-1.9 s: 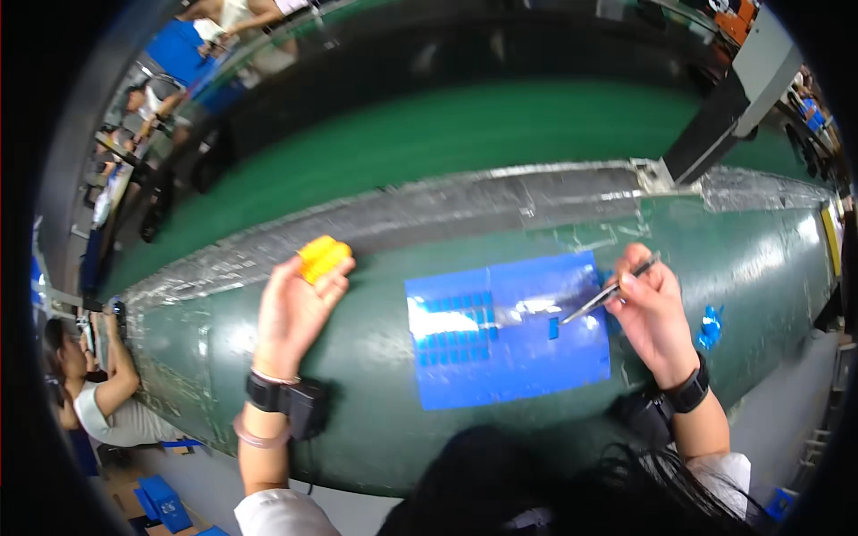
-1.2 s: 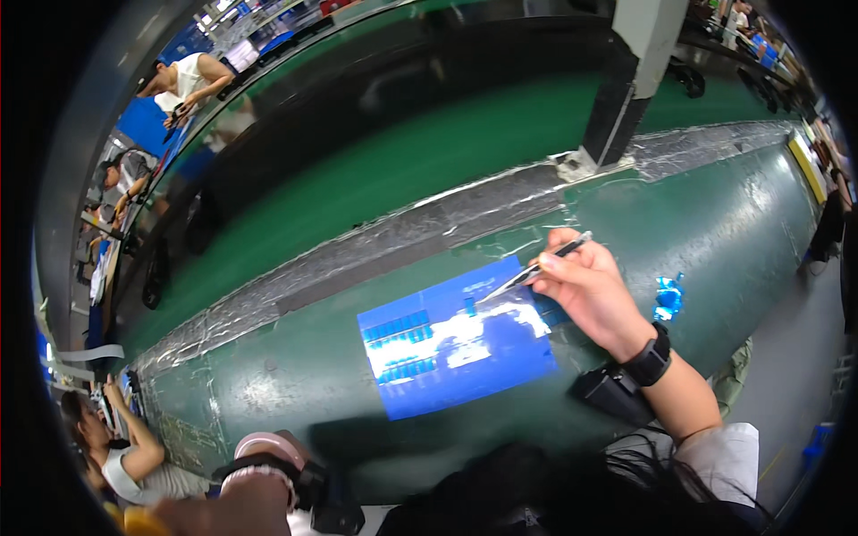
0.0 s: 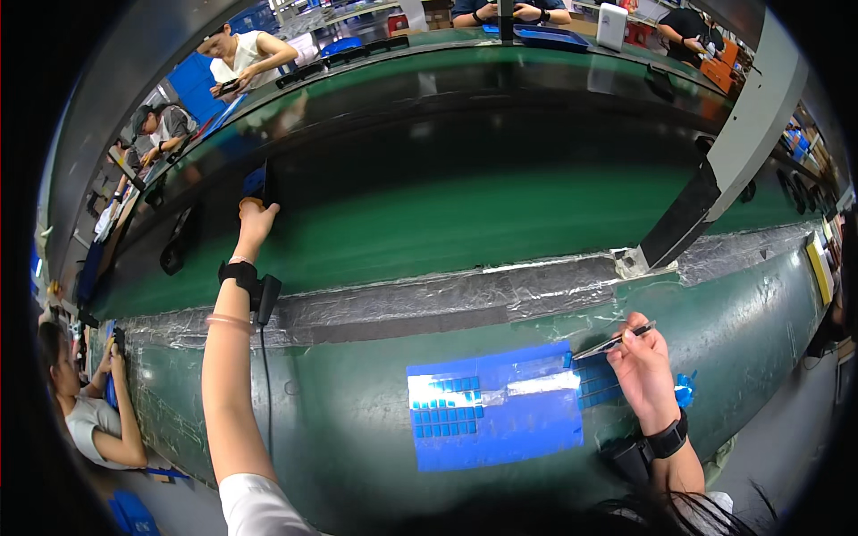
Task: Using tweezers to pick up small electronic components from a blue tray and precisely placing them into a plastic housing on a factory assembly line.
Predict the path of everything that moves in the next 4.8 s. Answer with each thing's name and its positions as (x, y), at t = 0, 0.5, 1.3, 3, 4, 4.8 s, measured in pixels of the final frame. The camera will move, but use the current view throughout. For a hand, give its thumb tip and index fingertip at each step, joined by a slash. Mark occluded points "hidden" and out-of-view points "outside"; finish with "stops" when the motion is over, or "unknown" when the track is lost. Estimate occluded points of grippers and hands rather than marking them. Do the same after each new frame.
metal tweezers: (614, 340) (616, 344) (626, 317) (601, 365) (589, 389) (593, 373)
black plastic housing: (256, 188) (272, 199) (354, 245) (502, 407) hidden (515, 385)
small blue film-covered component: (567, 360) (569, 365) (535, 347) (484, 393) (468, 411) (471, 424)
left hand: (275, 201)/(258, 199) (277, 198)/(270, 210) (318, 222)/(358, 216) (479, 475)/(481, 340) unknown
right hand: (629, 333)/(632, 322) (632, 336)/(634, 325) (655, 312)/(665, 298) (655, 351)/(665, 311) (627, 375)/(659, 346) (625, 371)/(651, 315)

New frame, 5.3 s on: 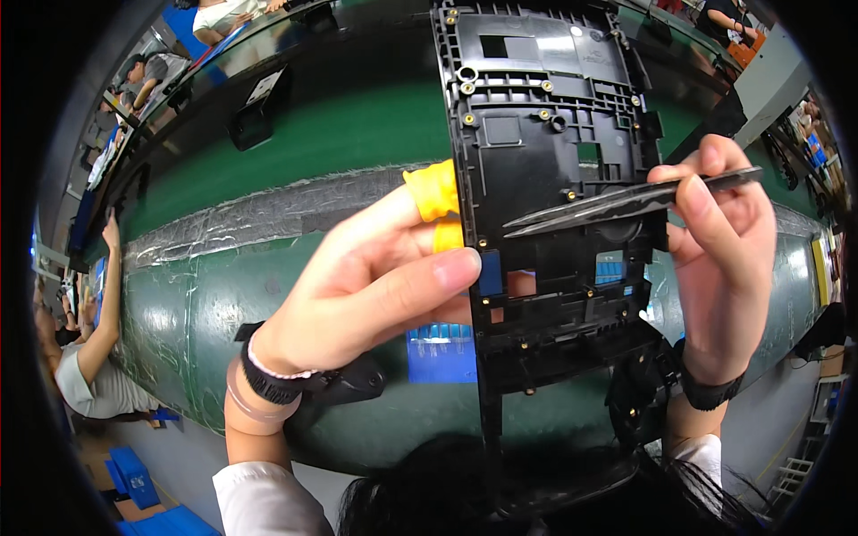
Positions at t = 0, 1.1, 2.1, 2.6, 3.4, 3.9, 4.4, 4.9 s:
metal tweezers: (633, 200) (659, 293) (734, 350) (745, 333) (573, 261) (564, 247) (557, 245) (619, 266)
black plastic housing: (560, 228) (415, 149) (548, 72) (530, 93) stops
black plastic housing: (260, 110) (260, 110) (260, 110) (364, 53) (318, 66) (331, 143) (389, 168) (419, 200)
small blue film-covered component: (491, 272) (507, 243) hidden hidden hidden hidden hidden hidden
small blue film-covered component: hidden hidden hidden hidden hidden (483, 276) (483, 276) (508, 294)
left hand: (471, 272)/(495, 189) (478, 277)/(458, 164) (472, 57)/(427, 47) (357, 81)/(331, 58) (268, 86)/(321, 62) (286, 136)/(340, 119) (335, 161)/(370, 138) (381, 219)/(393, 156)
right hand: (687, 180)/(693, 151) (696, 336)/(757, 329) (731, 348)/(738, 343) (746, 331)/(756, 319) (578, 257)/(603, 240) (573, 240)/(598, 223) (557, 239)/(585, 222) (645, 250)/(669, 222)

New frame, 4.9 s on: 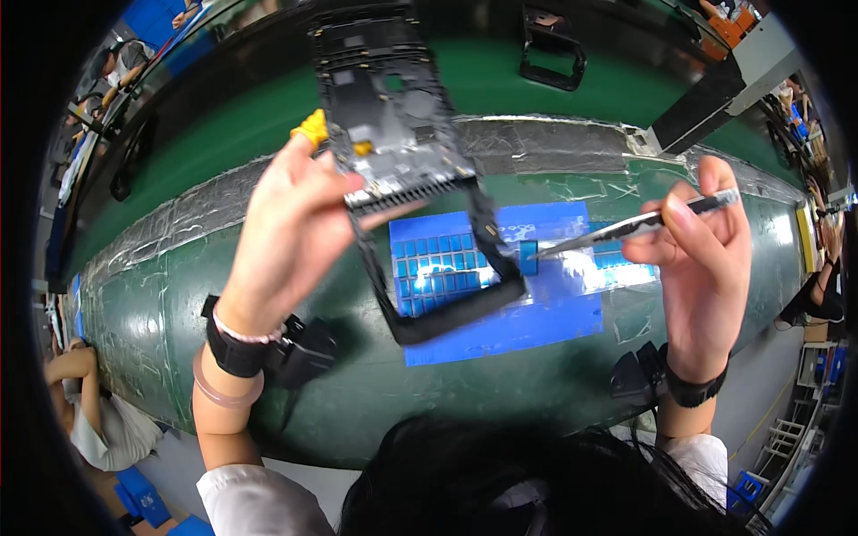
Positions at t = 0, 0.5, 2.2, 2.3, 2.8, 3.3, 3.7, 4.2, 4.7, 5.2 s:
metal tweezers: (641, 224) (600, 290) (621, 240) (629, 235) (601, 252) (602, 250) (626, 234) (608, 353) (629, 315) (742, 281)
black plastic housing: (402, 161) (528, 263) (508, 267) (508, 266) (522, 265) (525, 263) (480, 225) (402, 198) (394, 201) (450, 43)
small blue film-covered component: (528, 257) (464, 316) (457, 305) (457, 304) (461, 304) (457, 299) (451, 291) (481, 292) (496, 279) hidden
left hand: (365, 178)/(375, 107) (472, 375)/(464, 207) (459, 333)/(451, 191) (458, 331)/(452, 190) (448, 320)/(464, 198) (449, 296)/(464, 206) (435, 298)/(450, 173) (458, 316)/(449, 239) (452, 318)/(447, 279) (389, 53)/(379, 45)
right hand: (671, 206)/(690, 178) (655, 268)/(681, 219) (697, 240)/(708, 194) (698, 238)/(706, 192) (655, 258)/(681, 194) (647, 253)/(677, 209) (692, 242)/(699, 200) (642, 382)/(710, 380) (660, 346)/(721, 334) (744, 284)/(756, 278)

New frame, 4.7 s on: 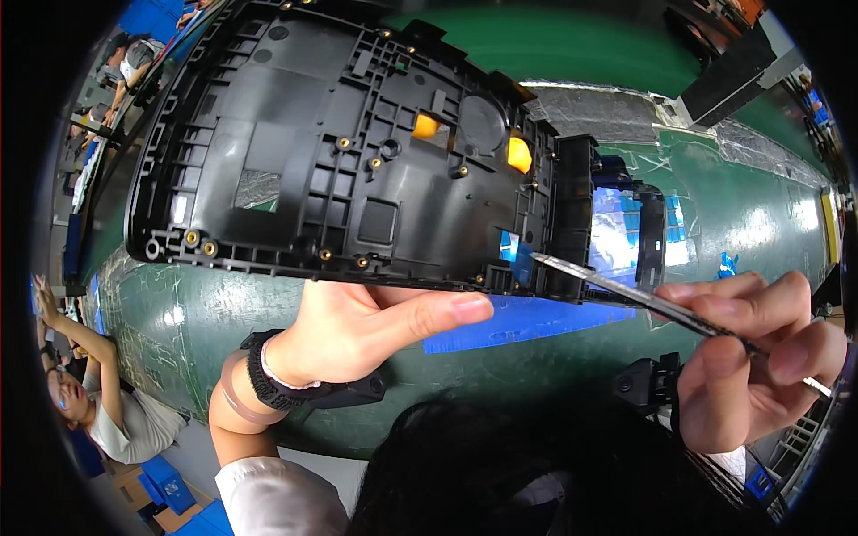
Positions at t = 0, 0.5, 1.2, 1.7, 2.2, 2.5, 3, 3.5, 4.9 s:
metal tweezers: (677, 314) (779, 273) (778, 281) (752, 263) (651, 223) (606, 202) (593, 203) (591, 196) (660, 253)
black plastic housing: (402, 174) outside outside outside outside outside outside outside hidden
black plastic housing: (169, 146) (169, 146) (169, 146) (255, 35) (269, 6) (298, 40) (365, 64) (374, 74) (591, 229)
small blue film-covered component: hidden hidden hidden (508, 237) (508, 237) (508, 237) (508, 237) (508, 238) (505, 273)
left hand: (471, 309)/(466, 264) (391, 15)/(381, 10) outside (259, 74)/(232, 57) (247, 14)/(280, 18) (241, 37)/(307, 17) (287, 38)/(340, 29) (300, 41)/(337, 41) (493, 359)/(525, 153)
right hand: (709, 353)/(775, 345) (780, 276)/(792, 270) (780, 284)/(788, 272) (743, 271)/(751, 251) (661, 224)/(676, 202) (607, 205)/(628, 183) (600, 199)/(620, 179) (597, 195)/(617, 171) (720, 241)/(746, 192)

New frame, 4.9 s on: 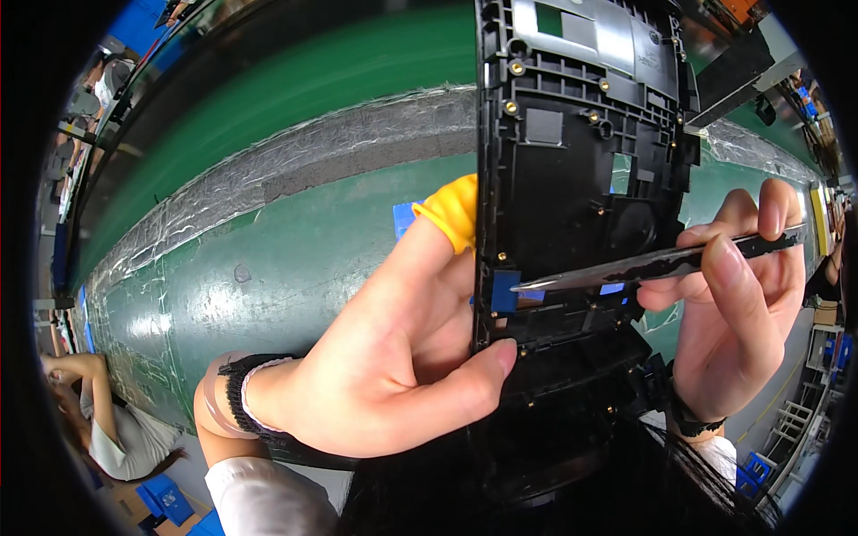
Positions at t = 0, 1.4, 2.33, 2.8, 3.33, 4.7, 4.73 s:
metal tweezers: (660, 263) (650, 263) (659, 215) (663, 235) (687, 198) (802, 266) (793, 265)
black plastic housing: (579, 228) (560, 233) (556, 222) (555, 223) (523, 182) (433, 133) (426, 128)
small blue film-covered component: (505, 291) (491, 284) (481, 274) (471, 274) (497, 275) hidden hidden
left hand: (496, 378)/(526, 165) (483, 328)/(510, 184) (479, 282)/(500, 161) (449, 280)/(470, 191) (483, 289)/(492, 133) (435, 234)/(422, 151) (410, 222)/(387, 128)
right hand: (721, 252)/(745, 201) (681, 251)/(724, 211) (717, 224)/(725, 169) (701, 238)/(729, 194) (757, 226)/(759, 163) (814, 288)/(825, 298) (796, 279)/(809, 287)

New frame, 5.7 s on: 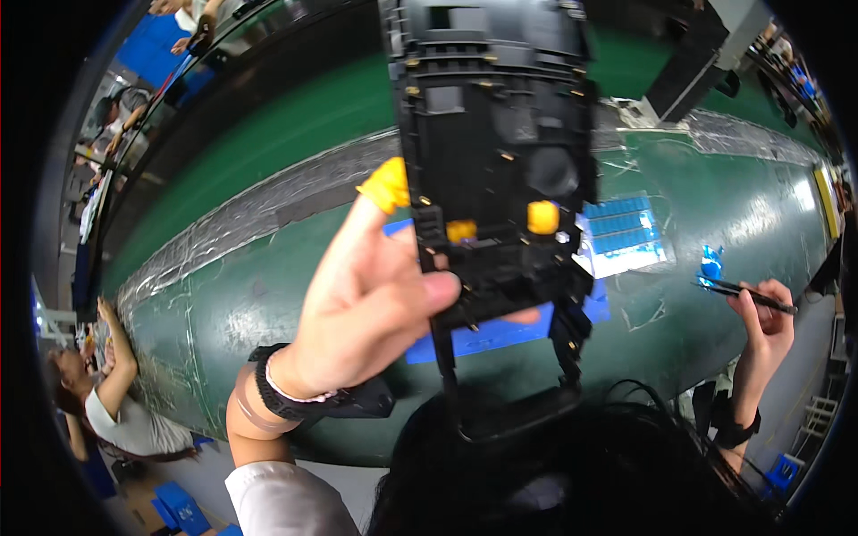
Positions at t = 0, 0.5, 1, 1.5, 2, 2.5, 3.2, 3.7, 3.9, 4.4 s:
metal tweezers: (745, 295) (736, 296) (674, 197) (630, 175) (626, 181) (614, 184) (620, 192) (557, 230) stops
black plastic housing: (496, 194) (537, 212) (518, 188) (360, 47) (394, 39) (394, 39) (394, 39) (394, 39) hidden hidden
left hand: (459, 273)/(461, 141) (450, 328)/(458, 158) (397, 245)/(468, 143) (358, 9)/(330, 20) (329, 9)/(308, 10) (276, 168)/(299, 156) (273, 186)/(299, 169) (271, 186)/(296, 169) stops
right hand: (751, 295)/(764, 283) (742, 295)/(752, 283) (691, 194)/(694, 177) (627, 174)/(628, 170) (621, 181)/(621, 175) (631, 179)/(626, 167) (639, 183)/(633, 169) (577, 221)/(577, 201) (566, 215)/(578, 192) (566, 211)/(576, 191)

